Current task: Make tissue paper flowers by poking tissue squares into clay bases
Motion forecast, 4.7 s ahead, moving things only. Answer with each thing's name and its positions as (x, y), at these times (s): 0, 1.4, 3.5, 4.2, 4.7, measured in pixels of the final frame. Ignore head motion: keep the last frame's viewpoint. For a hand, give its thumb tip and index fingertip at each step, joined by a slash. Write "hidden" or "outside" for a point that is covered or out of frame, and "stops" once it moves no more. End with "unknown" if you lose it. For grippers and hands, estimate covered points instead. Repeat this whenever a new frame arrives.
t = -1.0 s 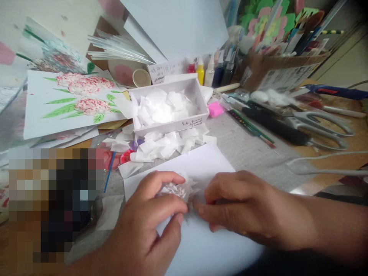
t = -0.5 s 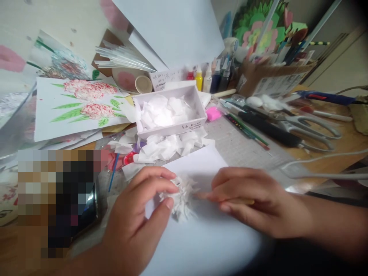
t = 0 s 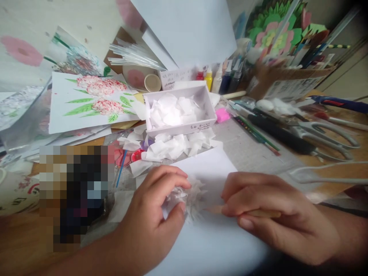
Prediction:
thin wooden stick: (244, 212) (191, 217) hidden (202, 171) (195, 177)
left hand: (176, 199)/(190, 189) (173, 206)/(192, 193) (167, 195)/(183, 204) (168, 198)/(184, 204) (170, 192)/(182, 193)
right hand: (240, 221)/(225, 222) (212, 243)/(199, 244) (201, 158)/(198, 161) (189, 180)/(191, 185) (181, 185)/(189, 190)

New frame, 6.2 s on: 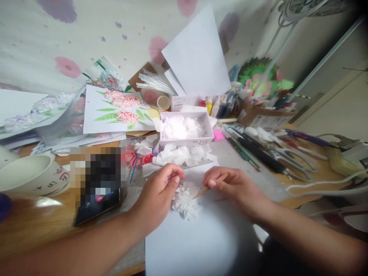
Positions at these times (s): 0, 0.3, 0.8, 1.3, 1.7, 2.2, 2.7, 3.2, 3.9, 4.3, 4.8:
thin wooden stick: (206, 189) (216, 189) (209, 189) (202, 191) (195, 191) (191, 190) (206, 183) (220, 177) (199, 180) stops
left hand: (180, 175)/(183, 178) (179, 178)/(183, 181) (176, 183)/(185, 183) (175, 183)/(184, 182) (175, 184)/(183, 183) (176, 183)/(184, 183) (176, 182)/(183, 183) (182, 187)/(187, 189) (167, 188)/(178, 186) (172, 189)/(180, 187) (172, 185)/(180, 183)
right hand: (210, 178)/(212, 184) (217, 184)/(219, 189) (198, 206)/(194, 207) (187, 196)/(192, 202) (191, 192)/(192, 197) (181, 194)/(187, 200) (187, 186)/(191, 194) (216, 177)/(214, 182) (193, 182)/(195, 188) (190, 182)/(194, 191) (192, 178)/(194, 186)

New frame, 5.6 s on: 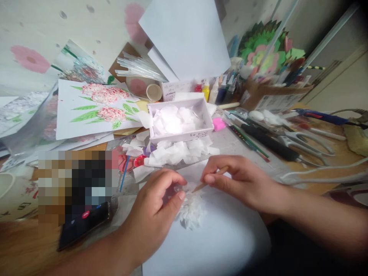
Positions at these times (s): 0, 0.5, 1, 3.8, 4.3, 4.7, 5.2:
thin wooden stick: (210, 179) (237, 193) (225, 196) hidden hidden (229, 146) (229, 146)
small plastic bag of pink clay: (219, 123) (219, 123) (219, 123) (219, 123) (219, 123) (219, 124) (228, 180)
left hand: (182, 188)/(184, 186) (193, 227)/(204, 198) (193, 220)/(201, 194) (204, 244)/(214, 237) outside/(228, 258) outside/(233, 275) outside/(192, 200)
right hand: (206, 176)/(207, 184) (222, 189)/(221, 196) (211, 196)/(217, 204) unknown

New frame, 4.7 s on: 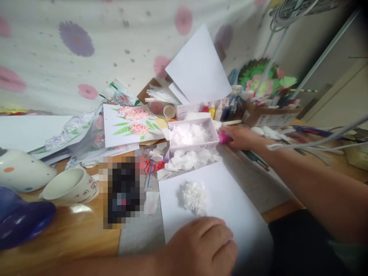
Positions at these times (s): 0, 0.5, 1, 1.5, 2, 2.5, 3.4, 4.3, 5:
small plastic bag of pink clay: (224, 137) (231, 177) (215, 217) (218, 221) (217, 222) (220, 231) (220, 242) (218, 245) (215, 238)
left hand: (239, 269)/(237, 248) (225, 241)/(205, 189) (227, 221)/(218, 219) (232, 227)/(223, 220) (230, 228)/(222, 226) (233, 235)/(224, 234) (236, 243)/(224, 238) (237, 253)/(232, 243) (239, 248)/(229, 233)
right hand: (224, 138)/(221, 131) (248, 176)/(231, 165) (233, 196)/(225, 195) (232, 207)/(231, 211) (237, 206)/(236, 205) (242, 234)/(232, 236) (238, 233)/(225, 234) (228, 234)/(221, 241) (224, 228)/(222, 228)

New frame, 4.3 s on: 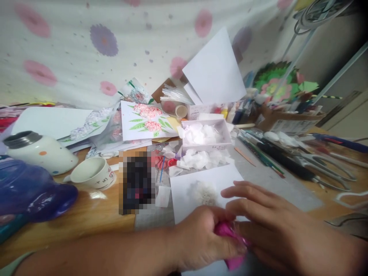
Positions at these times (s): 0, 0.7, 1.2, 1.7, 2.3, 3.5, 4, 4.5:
small plastic bag of pink clay: (231, 243) (227, 236) (228, 231) (225, 226) (237, 215) (238, 138) stops
small piece of pink clay: hidden (244, 230) (272, 196) (260, 198) hidden hidden hidden hidden
left hand: (254, 252)/(247, 242) (257, 246)/(243, 233) (257, 248)/(236, 232) (246, 226)/(236, 222) (242, 222)/(236, 219) unknown
right hand: (244, 232)/(235, 239) (239, 226)/(236, 227) (268, 205)/(273, 211) (264, 195)/(261, 200) (252, 199)/(272, 207) (235, 174)/(233, 183) unknown

